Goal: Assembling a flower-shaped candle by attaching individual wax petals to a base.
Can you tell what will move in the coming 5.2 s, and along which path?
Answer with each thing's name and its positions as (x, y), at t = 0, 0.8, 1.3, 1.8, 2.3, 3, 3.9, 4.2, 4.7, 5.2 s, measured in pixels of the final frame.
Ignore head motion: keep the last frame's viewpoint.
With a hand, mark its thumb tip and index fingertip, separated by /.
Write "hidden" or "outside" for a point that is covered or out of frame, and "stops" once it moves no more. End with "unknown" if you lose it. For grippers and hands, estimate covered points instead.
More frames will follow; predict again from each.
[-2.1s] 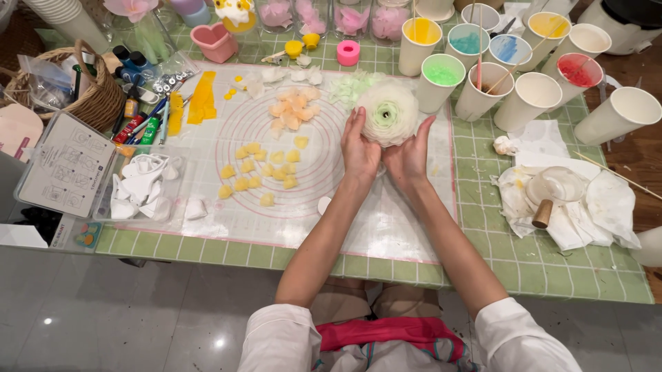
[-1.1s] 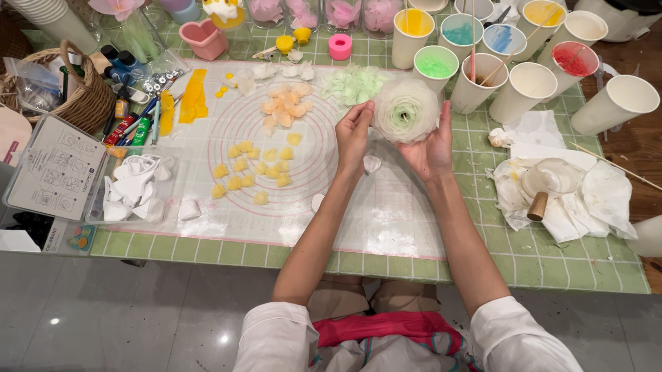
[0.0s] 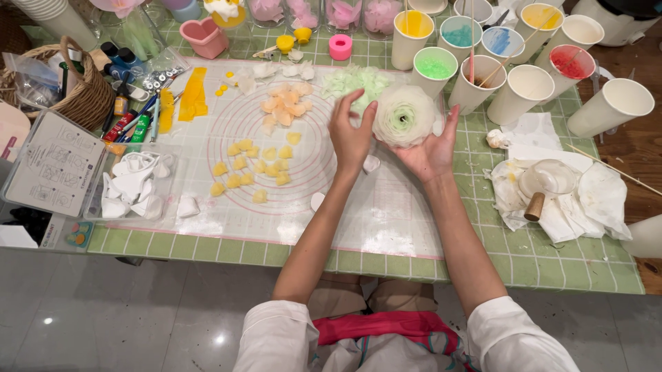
white and green wax flower: (403, 116) (399, 107) (410, 107) (396, 103) (401, 102) (421, 116) (417, 114) (422, 114) (412, 115) (406, 123)
left hand: (374, 102)/(369, 90) (481, 120)/(472, 112) (540, 196)/(549, 187) (481, 100)/(486, 98) (481, 111)/(483, 107) (403, 87)/(412, 83) (405, 88)/(408, 86) (450, 57)/(446, 48) (520, 124)/(513, 119) (401, 115)/(399, 96)
right hand: (463, 105)/(405, 93) (482, 119)/(438, 83) (482, 115)/(413, 91) (467, 116)/(435, 100) (480, 119)/(424, 93) (489, 113)/(419, 95) (488, 110)/(417, 96) (487, 111)/(419, 96) (460, 109)/(418, 101) (467, 103)/(406, 104)

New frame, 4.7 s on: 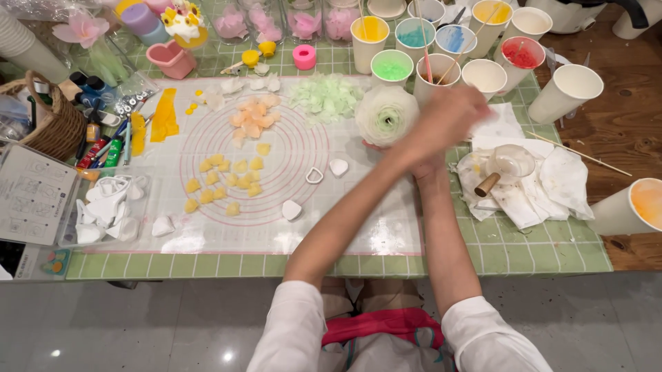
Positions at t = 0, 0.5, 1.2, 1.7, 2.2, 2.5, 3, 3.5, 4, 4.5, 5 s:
white and green wax flower: (387, 116) (381, 124) (392, 105) (390, 109) (378, 116) (377, 117) (377, 122) (371, 126) (368, 129) (390, 109) (396, 104)
left hand: (488, 115)/(482, 110) (375, 116)/(372, 98) (384, 112)/(369, 91) (378, 109)/(370, 97) (359, 99)/(366, 97) (356, 98)/(364, 101) (358, 100)/(365, 102) (355, 96)/(363, 106) (359, 97)/(364, 113) (366, 103)/(367, 98) (385, 122)/(372, 89)
right hand: (432, 106)/(391, 102) (435, 99)/(379, 106) (437, 99)/(395, 91) (430, 99)/(396, 90) (409, 107)/(384, 99) (410, 106)/(381, 100) (411, 105)/(381, 102) (399, 124)/(375, 118) (392, 132)/(374, 122) (428, 100)/(388, 94) (434, 99)/(397, 89)

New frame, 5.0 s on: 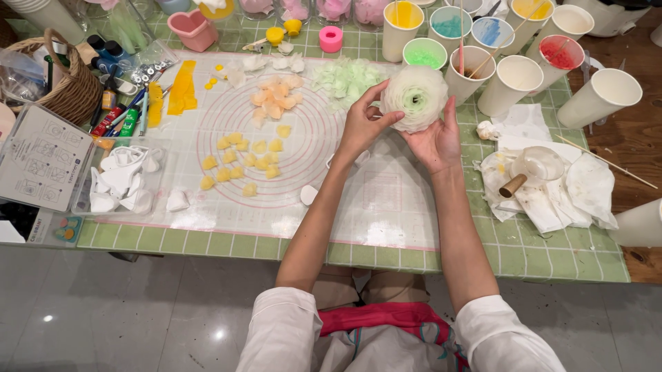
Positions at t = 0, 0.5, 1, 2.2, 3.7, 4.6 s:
white and green wax flower: (415, 98) (414, 101) (421, 99) (416, 123) (396, 107) (377, 109)
translucent white wax petal: (235, 76) (235, 76) hidden (236, 55) (385, 78) (546, 156)
left hand: (402, 116)/(391, 81) (399, 111)/(392, 79) (376, 94)/(378, 72) (235, 58)/(236, 48) (385, 72)/(385, 75) (537, 148)/(538, 147)
right hand: (456, 97)/(417, 83) (459, 95)/(415, 83) (472, 98)/(423, 83) (445, 103)/(411, 97) (431, 100)/(399, 86) (411, 108)/(387, 94)

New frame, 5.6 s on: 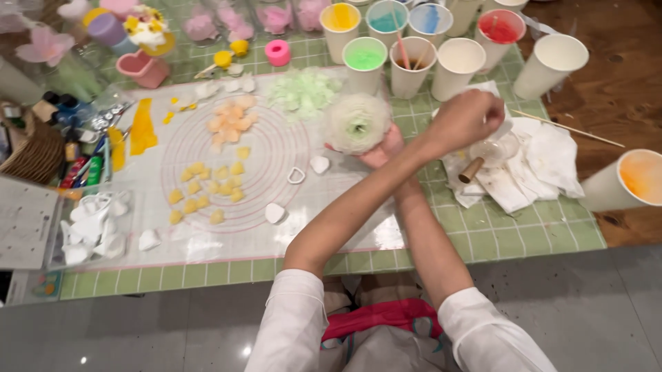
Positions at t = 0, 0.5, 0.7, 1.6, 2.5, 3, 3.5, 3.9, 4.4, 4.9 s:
white and green wax flower: (357, 123) (362, 118) (360, 118) (361, 116) (361, 116) (362, 116) (363, 115) (364, 114) (370, 109) (371, 110)
translucent white wax petal: (501, 126) (348, 76) (351, 82) (353, 89) (353, 88) (355, 89) (355, 90) (358, 89) hidden hidden
left hand: (492, 120)/(492, 118) (340, 63)/(343, 61) (343, 72)/(347, 69) (347, 85)/(350, 80) (348, 83)/(351, 80) (350, 85)/(353, 82) (349, 86)/(353, 83) (351, 85)/(356, 82) (350, 73)/(360, 76) (356, 81)/(359, 82)
right hand: (380, 108)/(348, 105) (381, 103)/(351, 96) (379, 103)/(350, 97) (379, 104)/(352, 96) (379, 104)/(352, 97) (379, 103)/(353, 96) (380, 104)/(356, 96) (380, 104)/(358, 95) (389, 99)/(364, 89) (389, 100)/(365, 90)

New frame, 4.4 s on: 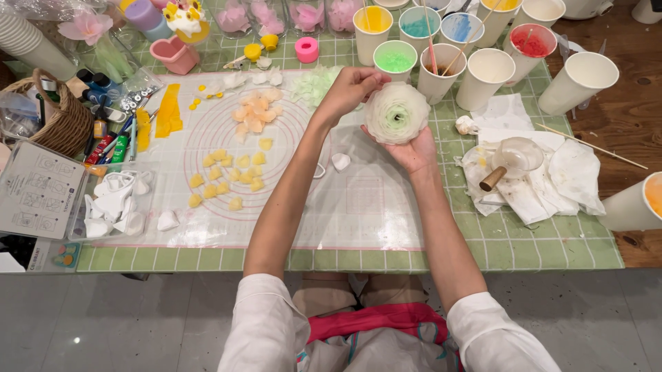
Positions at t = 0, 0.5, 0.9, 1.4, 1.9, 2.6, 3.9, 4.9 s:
left hand: (381, 75)/(390, 80) (386, 84)/(388, 85) (381, 82)/(389, 85) (375, 91)/(379, 83) (374, 93)/(381, 89) (383, 86)/(389, 85) (383, 95)/(380, 92) (383, 95)/(381, 92)

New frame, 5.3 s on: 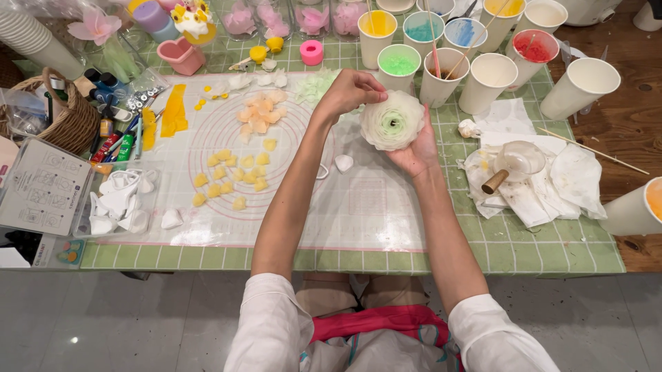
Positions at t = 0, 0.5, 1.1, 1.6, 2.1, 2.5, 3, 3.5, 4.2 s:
white and green wax flower: (392, 120) (394, 119) (409, 108) (411, 109) (409, 111) (409, 111) (409, 110) (402, 114) (402, 114)
left hand: (385, 97)/(383, 94) (388, 97)/(387, 93) (404, 99)/(419, 70) (404, 101)/(421, 73) (403, 103)/(420, 75) (405, 103)/(420, 75) (412, 97)/(425, 78) (400, 85)/(400, 91) (400, 97)/(398, 91)
right hand: (424, 104)/(387, 96) (436, 100)/(390, 92) (427, 117)/(437, 87) (418, 119)/(428, 93) (418, 118)/(426, 95) (427, 119)/(426, 96) (444, 117)/(426, 99) (434, 101)/(402, 85) (433, 103)/(404, 88)

